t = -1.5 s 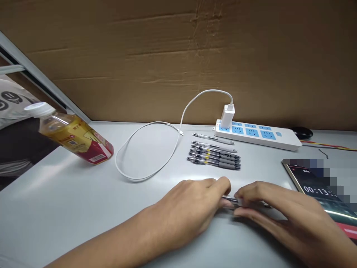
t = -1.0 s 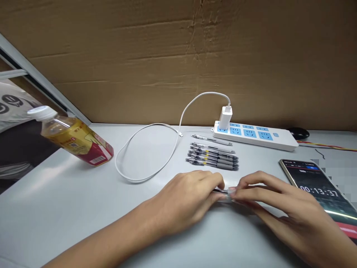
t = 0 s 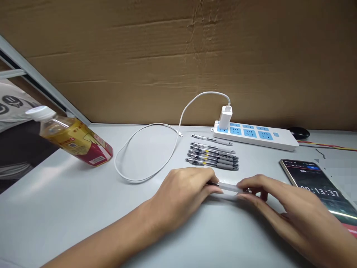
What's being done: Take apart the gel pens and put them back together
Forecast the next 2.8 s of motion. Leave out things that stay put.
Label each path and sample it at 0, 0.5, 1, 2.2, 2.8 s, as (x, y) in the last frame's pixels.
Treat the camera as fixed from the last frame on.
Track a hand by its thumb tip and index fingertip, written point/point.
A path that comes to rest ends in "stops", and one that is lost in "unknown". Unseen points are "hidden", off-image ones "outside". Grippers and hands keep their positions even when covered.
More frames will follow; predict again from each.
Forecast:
clear gel pen with white grip: (226, 187) (225, 192) (210, 141) stops
gel pen with clear barrel and black clip: (212, 165) (212, 165) (209, 167) (210, 180) (221, 186)
left hand: (218, 188)/(215, 189) (221, 191)/(214, 195) (209, 176)/(211, 156) (194, 175)/(197, 180) (202, 190)/(204, 194)
right hand: (243, 196)/(238, 193) (239, 198)/(228, 197) (225, 139)/(228, 144) (234, 183)/(233, 186) (243, 191)/(227, 184)

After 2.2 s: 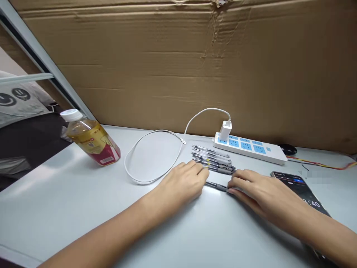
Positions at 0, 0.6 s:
gel pen with clear barrel and black clip: (212, 185) (221, 190)
left hand: (197, 179)/(200, 183) (204, 193)/(206, 197)
right hand: (233, 188)/(231, 191) (241, 196)/(227, 189)

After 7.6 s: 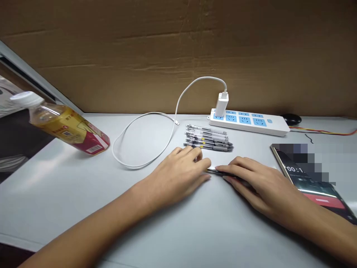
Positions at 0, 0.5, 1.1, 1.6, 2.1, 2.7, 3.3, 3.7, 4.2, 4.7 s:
gel pen with clear barrel and black clip: (210, 170) (199, 167) (200, 162) (192, 157) (187, 160) (195, 156) (194, 159) (199, 161) (198, 158) (172, 155)
grey pen grip section: hidden (238, 168) (239, 169) (243, 171) (239, 170) (241, 182) stops
thin black ink refill: hidden (215, 168) (214, 165) (210, 159) (206, 162) (210, 169) (213, 160) (217, 162) (219, 159) hidden
left hand: (208, 177)/(205, 172) (199, 168)/(196, 168) (202, 164)/(196, 165) (199, 159)/(198, 155) (190, 164)/(190, 159) (195, 162)/(195, 161) (191, 158)/(192, 163) (195, 161)/(195, 166) (198, 160)/(197, 164) (220, 180)/(240, 168)
right hand: (229, 178)/(214, 172) (237, 170)/(229, 168) (234, 169)/(229, 171) (232, 170)/(229, 169) (235, 172)/(229, 172) (244, 170)/(225, 168) (238, 167)/(239, 169) (239, 166)/(236, 167) (246, 162)/(244, 164) (237, 183)/(243, 184)

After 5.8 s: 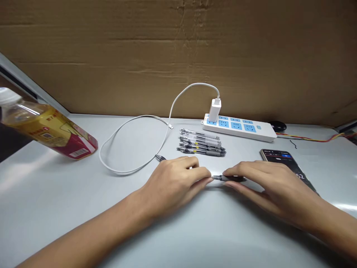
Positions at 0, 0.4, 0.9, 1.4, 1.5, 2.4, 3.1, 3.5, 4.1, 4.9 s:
gel pen with clear barrel and black clip: (162, 159) (162, 159) (162, 159) (198, 182) (202, 181) (203, 170) (211, 175) (212, 178) (211, 181) (198, 132)
grey pen grip section: (232, 178) (231, 184) (233, 201) (236, 193) (237, 192) hidden hidden hidden hidden hidden
thin black ink refill: (215, 177) (214, 181) (215, 196) (218, 187) (220, 186) hidden hidden hidden hidden hidden
left hand: (206, 177)/(206, 182) (203, 176)/(218, 166) (226, 205)/(226, 175) (185, 179)/(192, 190) (188, 181)/(196, 189) (206, 173)/(211, 170) (207, 175)/(215, 174) (209, 179)/(214, 177) (209, 185)/(211, 184) (185, 159)/(192, 157)
right hand: (230, 184)/(225, 180) (229, 187)/(220, 182) (223, 204)/(215, 206) (224, 193)/(216, 194) (227, 191)/(217, 192) (233, 184)/(216, 176) (230, 178)/(233, 190) (226, 182)/(225, 184) (222, 185)/(214, 186) (202, 140)/(205, 135)

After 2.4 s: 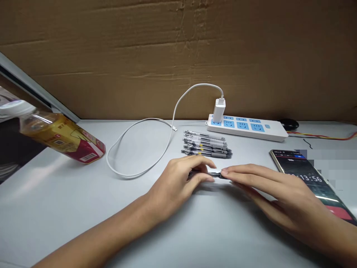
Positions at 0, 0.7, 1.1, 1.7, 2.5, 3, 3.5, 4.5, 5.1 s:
gel pen with clear barrel and black clip: (209, 174) (217, 179) (219, 182) (217, 185) (203, 133) (204, 134) (205, 138) stops
gel pen with clear barrel and black clip: (206, 154) (206, 154) (206, 154) (206, 154) (206, 154) (206, 154) (205, 165) (213, 171) (208, 170)
left hand: (212, 176)/(217, 174) (213, 179)/(221, 178) (215, 183)/(221, 181) (216, 189)/(217, 189) (190, 162)/(197, 159) (187, 163)/(193, 165) (186, 164)/(189, 168) (190, 171)/(195, 185) (188, 177)/(195, 184)
right hand: (242, 188)/(222, 180) (238, 182)/(242, 195) (234, 186)/(233, 188) (229, 189)/(221, 190) (207, 141)/(209, 137) (210, 137)/(212, 135) (217, 156)/(213, 154) (235, 180)/(224, 187) (229, 175)/(228, 181)

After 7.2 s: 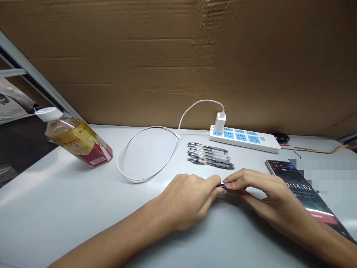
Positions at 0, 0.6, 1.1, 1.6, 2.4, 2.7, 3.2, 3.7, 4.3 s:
gel pen with clear barrel and black clip: (216, 186) (205, 178) (191, 176) (179, 174) (194, 175) (190, 172) (179, 176) (190, 179) (204, 183)
grey pen grip section: hidden (239, 180) (236, 176) (232, 178) (232, 178) (232, 178) (232, 178) (240, 179) (231, 185)
thin black ink refill: hidden (218, 179) (211, 181) (217, 186) (218, 178) (209, 175) (205, 171) stops
left hand: (216, 191)/(211, 197) (203, 182)/(202, 189) (191, 173)/(189, 178) (199, 183)/(201, 190) (196, 174)/(198, 180) (191, 170)/(189, 177) (177, 159)/(182, 166) (195, 182)/(195, 189) (213, 190)/(215, 185)
right hand: (234, 189)/(230, 195) (230, 184)/(224, 182) (234, 180)/(226, 178) (229, 187)/(223, 189) (237, 182)/(228, 182) (244, 175)/(231, 173) (236, 172)/(229, 170) (240, 182)/(235, 182) (230, 190)/(223, 188)

